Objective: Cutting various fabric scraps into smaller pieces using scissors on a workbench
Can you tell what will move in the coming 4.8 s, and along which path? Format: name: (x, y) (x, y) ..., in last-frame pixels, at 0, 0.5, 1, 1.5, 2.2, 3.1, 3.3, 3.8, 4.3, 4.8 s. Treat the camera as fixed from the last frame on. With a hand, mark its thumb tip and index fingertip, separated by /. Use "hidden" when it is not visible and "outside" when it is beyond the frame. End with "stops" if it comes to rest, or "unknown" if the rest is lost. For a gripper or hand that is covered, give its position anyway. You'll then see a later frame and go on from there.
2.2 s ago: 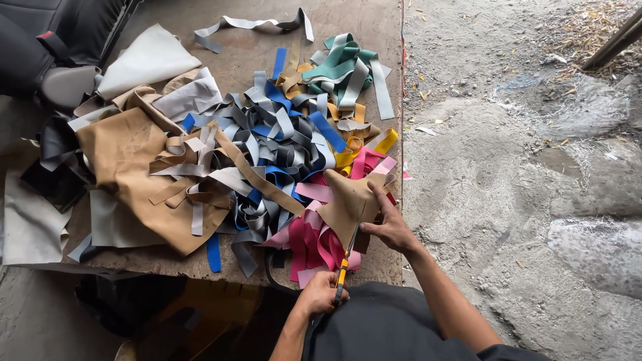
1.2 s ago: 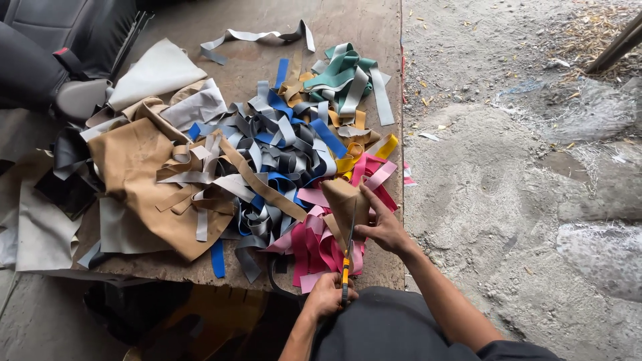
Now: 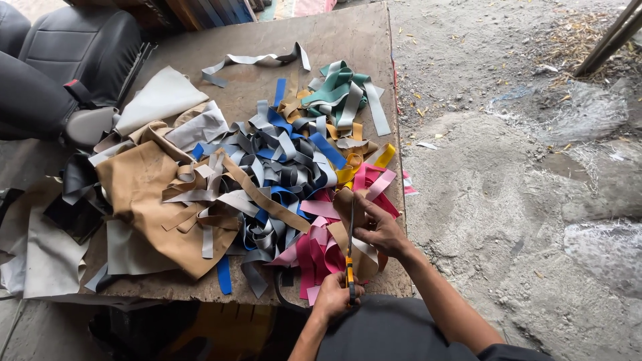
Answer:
orange-handled scissors: (349, 258) (346, 250) (345, 253) (343, 266) (353, 264) (277, 220) (286, 223) (386, 242) (370, 249) (149, 174)
small tan fabric scrap: (343, 219) (339, 231) (341, 235) (345, 237) (345, 237) (348, 242) (350, 241) (351, 235) (351, 235) (357, 244)
curved tan fabric strip: hidden hidden hidden (376, 246) (380, 255) (380, 268) (381, 271) (379, 269) (378, 277) (185, 225)
left hand: (363, 290)/(356, 282) (358, 283)/(356, 275) (359, 286)/(353, 278) (339, 301)/(341, 293) (351, 302)/(349, 295) (303, 240)/(292, 230) (301, 247)/(294, 234) (374, 268)/(366, 260) (366, 278)/(365, 269) (182, 189)/(162, 194)
right hand: (355, 232)/(356, 192) (354, 246)/(348, 199) (358, 226)/(358, 201) (376, 229)/(359, 199) (375, 251)/(355, 218) (369, 226)/(369, 198) (370, 231)/(379, 197) (391, 251)/(387, 244) (380, 252)/(382, 241) (365, 265)/(375, 242)

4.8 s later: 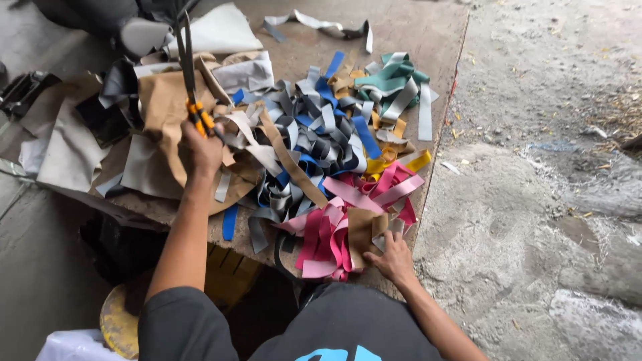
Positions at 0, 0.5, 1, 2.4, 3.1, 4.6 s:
orange-handled scissors: (193, 100) (318, 229) (339, 234) (373, 218) (317, 186) (376, 246)
small tan fabric scrap: (363, 233) (367, 233) (373, 229) (392, 236) (369, 218) (392, 172)
curved tan fabric strip: (213, 160) (233, 125) stops
left hand: (219, 125)/(199, 124) (331, 253)/(327, 254) (343, 266)/(336, 263) (384, 253)/(380, 238) (343, 210)/(326, 182) (375, 281)/(365, 273)
right hand: (365, 254)/(382, 236) (383, 229)/(389, 225) (393, 207)/(390, 203) (394, 232)/(391, 229) (392, 227)/(381, 218) (409, 185)/(414, 160)

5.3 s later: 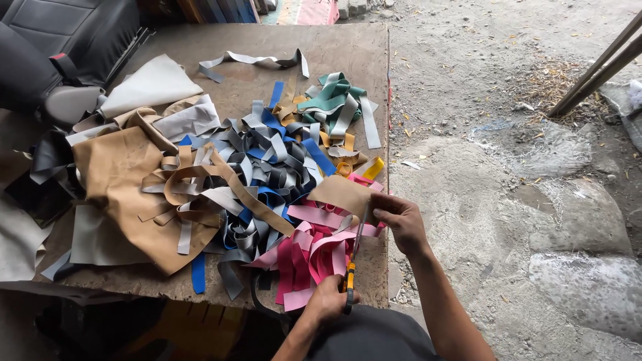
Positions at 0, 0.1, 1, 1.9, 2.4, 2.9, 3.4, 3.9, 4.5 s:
small tan fabric scrap: (343, 196) (349, 194) (352, 205) (354, 209) (345, 218) (345, 213) (339, 228) (330, 247) (323, 253)
right hand: (375, 213)/(373, 195) (374, 214)/(374, 192) (366, 239)/(372, 184) (367, 218)/(374, 181) (359, 222)/(364, 187) (356, 221)/(360, 189) (355, 236)/(363, 187) (355, 252)/(356, 198) (356, 261)/(355, 210)

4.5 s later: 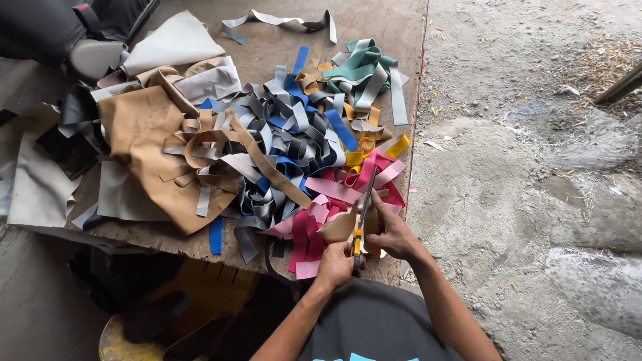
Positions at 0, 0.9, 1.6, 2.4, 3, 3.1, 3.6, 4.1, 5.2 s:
orange-handled scissors: (359, 230) (158, 148) (315, 217) (354, 248) (358, 255) (356, 252) (339, 251) (313, 233) (300, 222)
small tan fabric scrap: (338, 227) (341, 235) (339, 238) (400, 160) (409, 164) (407, 170) (364, 192) (332, 176) (308, 186)
short tan fabric strip: (367, 226) (186, 141) (172, 128) stops
left hand: (368, 262)/(366, 259) (215, 172)/(208, 165) (329, 246)/(321, 234) (347, 288)/(356, 265) (345, 295)/(349, 281) (345, 292)/(351, 278) (339, 291)/(338, 281) (312, 270)/(309, 261) (294, 260)/(295, 251)
right hand: (371, 237)/(375, 186) (344, 264)/(353, 240) (354, 238)/(345, 236) (402, 181)/(411, 143) (413, 189)/(441, 141) (410, 199)/(437, 148) (365, 221)/(375, 167) (325, 187)/(337, 154) (314, 181)/(322, 154)

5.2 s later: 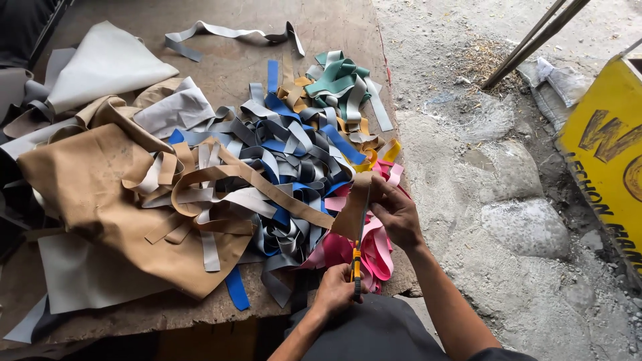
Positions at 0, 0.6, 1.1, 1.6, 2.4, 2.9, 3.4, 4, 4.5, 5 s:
orange-handled scissors: (357, 250) (363, 243) (342, 225) (346, 192) outside outside outside (233, 356) outside (197, 349)
small tan fabric scrap: (351, 211) (350, 219) (358, 211) (363, 209) outside hidden hidden hidden hidden hidden
large tan fabric sheet: (105, 201) (105, 201) (105, 201) (105, 201) (105, 201) (105, 201) (105, 201) (113, 211) (168, 211) (187, 210)
narrow tan fabric offcut: hidden (383, 231) (413, 225) (413, 255) (372, 221) (324, 210) (210, 217) hidden hidden hidden
left hand: (368, 289)/(362, 280) (375, 281)/(368, 275) (357, 252)/(347, 247) (346, 209)/(334, 204) outside unknown
right hand: (372, 206)/(375, 178) (378, 238)/(381, 195) (412, 245)/(417, 205) (416, 274)/(406, 243) (359, 215)/(350, 206) (315, 205)/(320, 204) (214, 234)/(202, 205) (212, 214)/(199, 208) (215, 148)/(226, 160) (155, 82)/(115, 65)

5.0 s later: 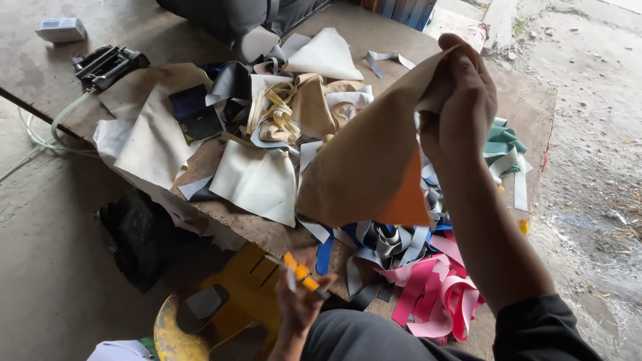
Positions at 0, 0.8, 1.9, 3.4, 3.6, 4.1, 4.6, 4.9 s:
orange-handled scissors: (296, 269) (367, 238) (388, 218) (291, 157) (288, 174) (363, 197) (344, 167) (320, 142)
large tan fabric sheet: (371, 160) (458, 187) (427, 251) (375, 233) (371, 224) (375, 256) (373, 253) (356, 248)
left hand: (302, 273)/(305, 259) (379, 255)/(372, 254) (412, 237)/(393, 213) (336, 189)/(326, 190) (334, 195)/(322, 191) (332, 199)/(342, 186) (331, 188)/(319, 171) (296, 178)/(297, 162)
right hand: (458, 61)/(442, 43) (542, 74)/(538, 78) (403, 225)/(406, 218) (443, 245)/(451, 253) (450, 246)/(453, 252) (460, 266)/(443, 242) (448, 263)/(441, 246) (423, 284)/(428, 267)

